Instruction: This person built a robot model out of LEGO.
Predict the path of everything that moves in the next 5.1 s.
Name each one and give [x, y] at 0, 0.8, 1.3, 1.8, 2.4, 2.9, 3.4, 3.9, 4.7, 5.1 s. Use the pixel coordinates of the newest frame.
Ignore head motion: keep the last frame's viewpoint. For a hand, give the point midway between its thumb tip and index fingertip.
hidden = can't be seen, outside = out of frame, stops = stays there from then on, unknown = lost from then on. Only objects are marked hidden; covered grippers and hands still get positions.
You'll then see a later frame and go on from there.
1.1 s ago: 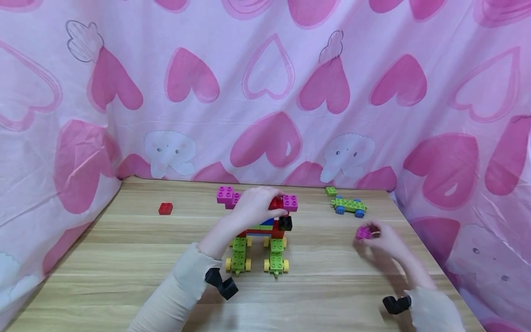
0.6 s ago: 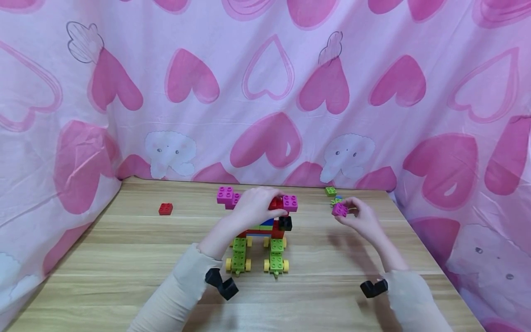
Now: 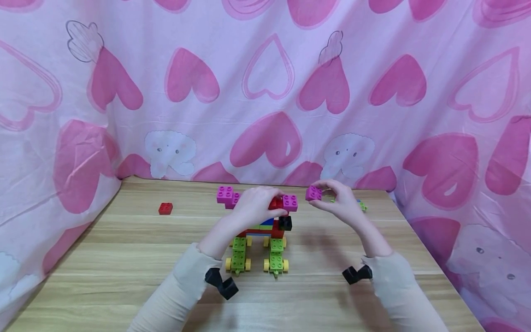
magenta square brick: [314, 194] [299, 193] stops
right hand: [313, 195] [297, 195] stops

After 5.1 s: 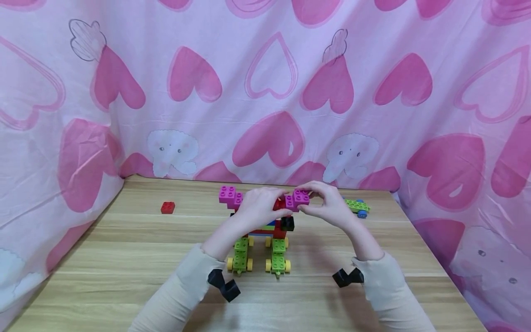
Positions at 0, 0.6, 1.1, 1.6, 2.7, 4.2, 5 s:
red square brick: [168, 207] [168, 207] [168, 207] [168, 207] [168, 207] [174, 195] [205, 164]
left hand: [293, 203] [290, 198] [273, 191] [219, 171] [170, 196] [173, 196] [207, 163]

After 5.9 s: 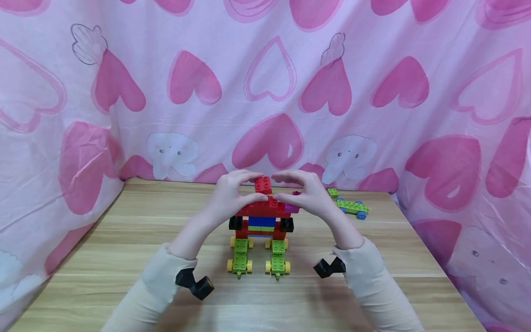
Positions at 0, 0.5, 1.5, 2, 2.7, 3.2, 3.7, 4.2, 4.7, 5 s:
red square brick: [263, 185] [266, 191] [265, 195] stops
left hand: [266, 187] [267, 193] [263, 195] [263, 197] [259, 201] [257, 205] stops
right hand: [274, 187] [270, 192] [268, 197] [267, 198] [266, 199] [262, 198] stops

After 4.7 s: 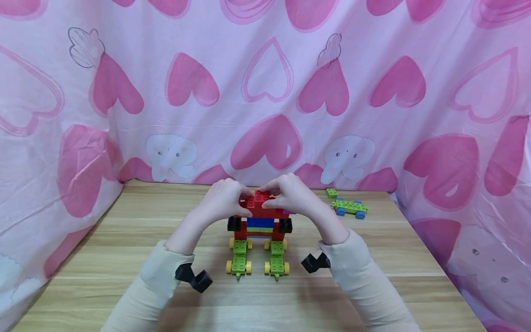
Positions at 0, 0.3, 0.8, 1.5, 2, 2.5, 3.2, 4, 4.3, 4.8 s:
left hand: [255, 209] [254, 209] [254, 209] [254, 208] [262, 198] stops
right hand: [259, 200] [259, 200] [259, 200] [261, 196] [291, 172] [321, 165] [329, 182] [331, 193] stops

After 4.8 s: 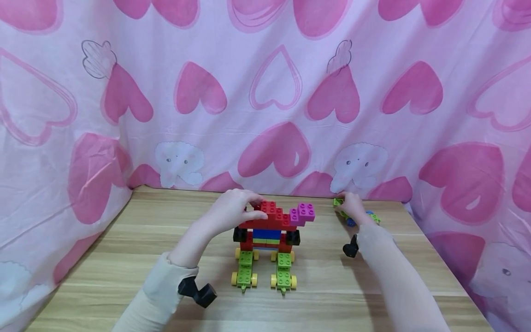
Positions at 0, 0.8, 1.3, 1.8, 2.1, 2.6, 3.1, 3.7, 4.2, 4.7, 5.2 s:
lime green square brick: [338, 202] [335, 203] [330, 197] [319, 183] [307, 178] [289, 184] [273, 196] [269, 201] stops
right hand: [338, 203] [336, 204] [331, 198] [318, 184] [306, 178] [287, 183] [271, 195] [266, 202] stops

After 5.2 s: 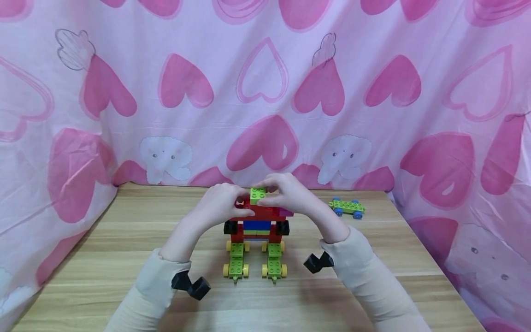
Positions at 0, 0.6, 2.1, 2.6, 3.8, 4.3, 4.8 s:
green car base with blue wheels: [347, 207] [347, 207] [347, 207] [347, 207] [346, 206] [345, 205] [334, 191]
right hand: [254, 197] [255, 195] [351, 194] [351, 205] [350, 209] [349, 207] [337, 193]

